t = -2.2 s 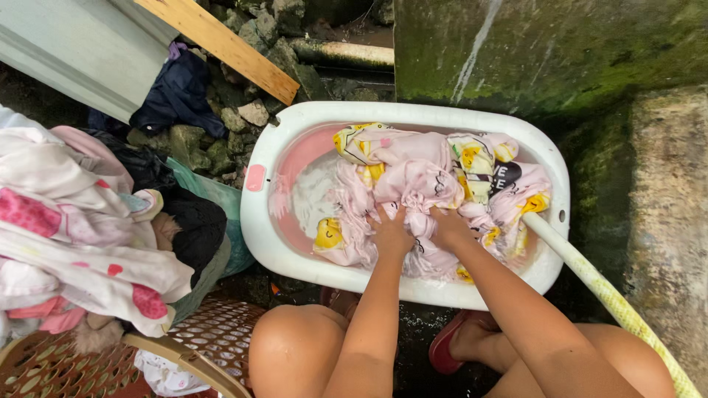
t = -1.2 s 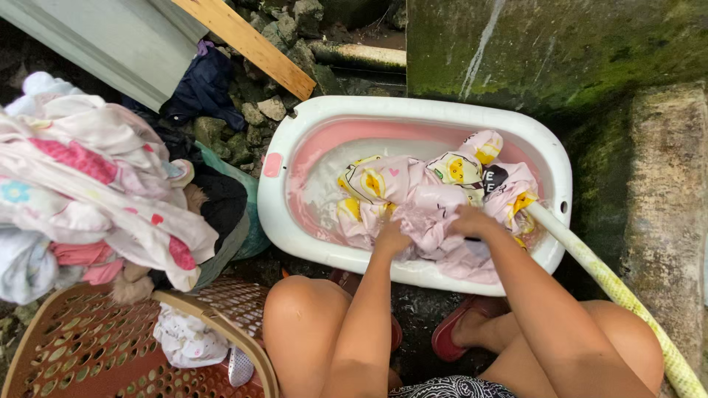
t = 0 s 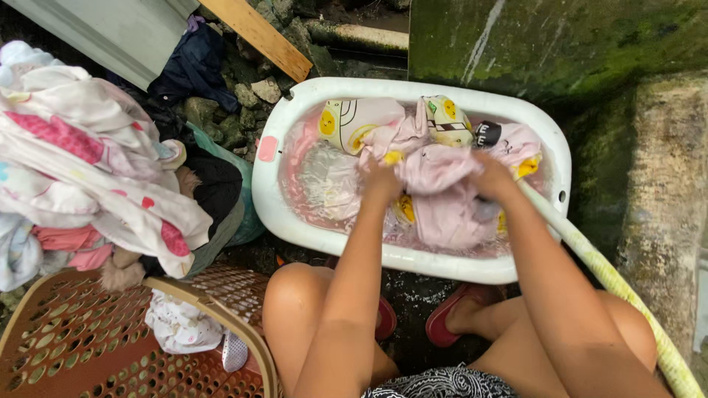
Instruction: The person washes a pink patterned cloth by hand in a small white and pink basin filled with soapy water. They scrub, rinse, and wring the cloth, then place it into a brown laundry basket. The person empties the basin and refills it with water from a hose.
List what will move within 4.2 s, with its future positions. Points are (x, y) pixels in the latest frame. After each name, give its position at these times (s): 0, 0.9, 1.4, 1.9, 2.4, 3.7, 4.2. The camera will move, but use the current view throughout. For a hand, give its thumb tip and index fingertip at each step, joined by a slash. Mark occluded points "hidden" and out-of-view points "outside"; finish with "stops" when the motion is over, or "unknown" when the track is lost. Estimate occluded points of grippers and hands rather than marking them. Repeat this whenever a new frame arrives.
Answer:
pink cloth with yellow sun pattern: (437, 177) (429, 182) (453, 192) (463, 112) (492, 149) (450, 158) (459, 145)
left hand: (406, 181)/(397, 165) (415, 210)/(406, 203) (478, 139)/(456, 83) (458, 215)/(381, 181) (390, 157)/(394, 150) (442, 183)/(396, 165) (368, 161)/(378, 154)
right hand: (463, 176)/(472, 151) (447, 214)/(442, 189) (444, 135)/(443, 125) (556, 3)/outside (614, 48)/(605, 38) (473, 151)/(481, 120) (535, 125)/(540, 101)

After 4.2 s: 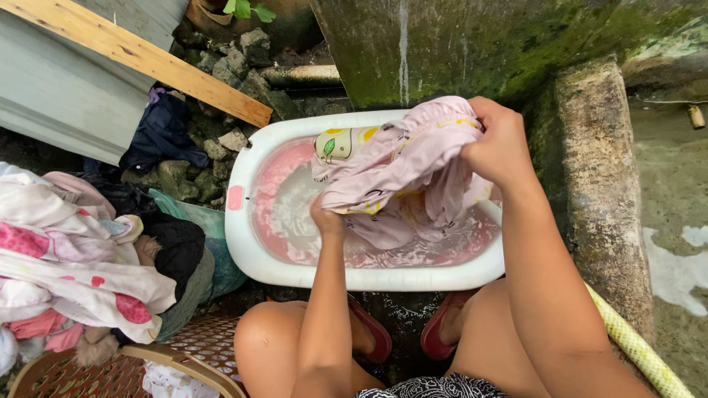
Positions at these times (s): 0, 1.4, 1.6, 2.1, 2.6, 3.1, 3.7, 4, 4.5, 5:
pink cloth with yellow sun pattern: (404, 168) (379, 185) (376, 192) (382, 197) (357, 203) (278, 161) (385, 192) (385, 193) (391, 208) (377, 191)
left hand: (331, 194)/(339, 186) (396, 191)/(330, 166) (402, 197)/(370, 163) (401, 238)/(397, 204) (340, 203)/(311, 185) (317, 174)/(295, 142) (341, 172)/(327, 168) (393, 224)/(367, 184) (394, 236)/(378, 221) (353, 198)/(304, 179)
right hand: (454, 143)/(455, 122) (373, 171)/(384, 153) (375, 193)/(382, 165) (376, 214)/(361, 178) (391, 235)/(383, 147) (388, 209)/(378, 170) (430, 177)/(419, 155) (408, 250)/(409, 196) (411, 237)/(403, 225) (403, 147)/(405, 112)

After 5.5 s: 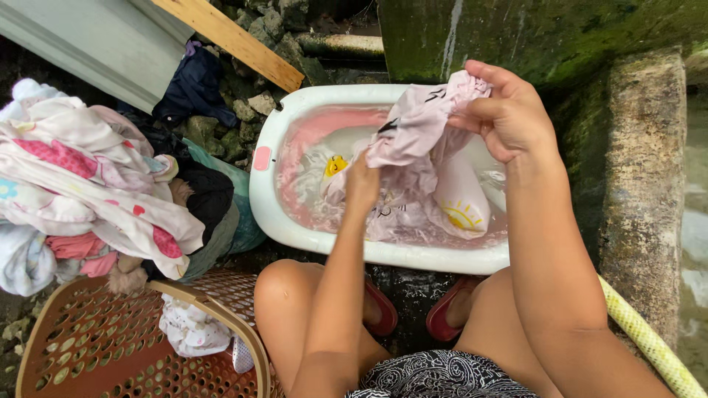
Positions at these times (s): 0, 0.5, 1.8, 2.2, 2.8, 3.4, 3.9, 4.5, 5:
pink cloth with yellow sun pattern: (418, 160) (403, 164) (405, 168) (422, 148) (425, 170) (436, 169) (438, 150) (470, 148) (464, 151)
left hand: (374, 159)/(377, 144) (330, 130)/(329, 122) (341, 94)/(366, 85) (313, 121)/(320, 120) (369, 177)/(356, 177) (401, 133)/(394, 139) (417, 133)/(390, 65) (374, 133)/(373, 127) (451, 187)/(441, 176)
right hand: (466, 105)/(468, 64) (469, 95)/(477, 95) (436, 146)/(422, 139) (551, 75)/(547, 72) (482, 131)/(497, 88) (420, 182)/(420, 148) (495, 105)/(470, 78) (580, 69)/(579, 38) (547, 99)/(546, 50)

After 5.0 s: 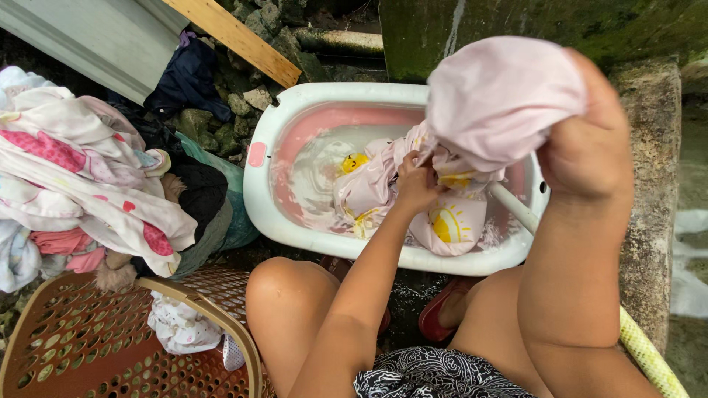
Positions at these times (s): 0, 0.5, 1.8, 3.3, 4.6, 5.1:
pink cloth with yellow sun pattern: (459, 155) (458, 152) (410, 175) (437, 173) stops
left hand: (445, 190)/(435, 179) (362, 137)/(360, 141) (385, 145)/(382, 127) (427, 180)/(433, 164) (449, 191)/(443, 178) (345, 177)/(343, 167)
right hand: (544, 107)/(545, 58) (666, 40)/(669, 16) (442, 131)/(438, 123) (526, 119)/(529, 103) (509, 110)/(524, 108) (566, 99)/(593, 92)

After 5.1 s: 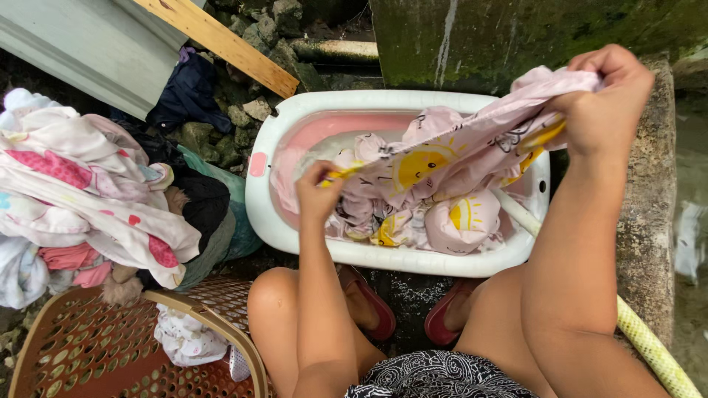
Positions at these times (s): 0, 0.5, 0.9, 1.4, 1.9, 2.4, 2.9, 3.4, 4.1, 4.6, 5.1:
pink cloth with yellow sun pattern: (437, 171) (435, 181) (433, 185) (433, 182) (432, 177) (432, 183) (425, 166) (414, 190) (415, 188) (438, 175) (420, 158)
left hand: (344, 182)/(341, 173) (416, 187)/(412, 167) (415, 198)/(419, 168) (395, 190)/(401, 180) (364, 146)/(360, 130) (405, 203)/(398, 190) (297, 146)/(286, 144) (372, 152)/(361, 142) (392, 176)/(396, 164) (385, 170)/(381, 160) (296, 118)/(296, 116)
right hand: (555, 98)/(580, 89) (507, 114)/(527, 109) (507, 136)/(521, 125) (515, 138)/(524, 123) (513, 131)/(518, 120) (518, 106)/(532, 107) (544, 97)/(552, 88) (450, 180)/(432, 124) (452, 144)/(446, 129) (530, 132)/(530, 113) (594, 88)/(599, 63)

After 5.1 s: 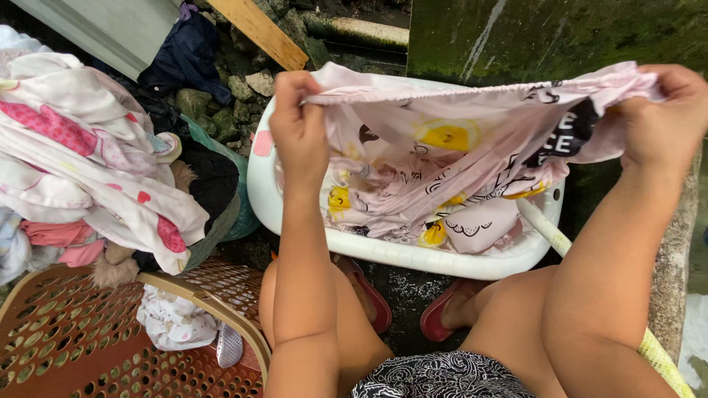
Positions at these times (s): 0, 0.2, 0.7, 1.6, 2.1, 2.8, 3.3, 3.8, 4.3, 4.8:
pink cloth with yellow sun pattern: (442, 155) (438, 150) (445, 174) (418, 160) (437, 161) (439, 161) (422, 154) (436, 151) (439, 142) (421, 163)
left hand: (318, 95)/(320, 93) (305, 100)/(300, 94) (429, 208)/(411, 184) (292, 95)/(285, 92) (394, 150)/(387, 130) (411, 137)/(411, 134) (344, 111)/(347, 112) (425, 186)/(410, 177) (363, 140)/(359, 116) (394, 166)/(389, 149)
right hand: (625, 102)/(637, 77) (600, 103)/(602, 79) (529, 119)/(521, 89) (456, 152)/(452, 145) (484, 109)/(483, 94) (443, 194)/(454, 153) (430, 176)/(437, 169) (536, 92)/(522, 98) (611, 64)/(646, 59) (457, 116)/(472, 85)

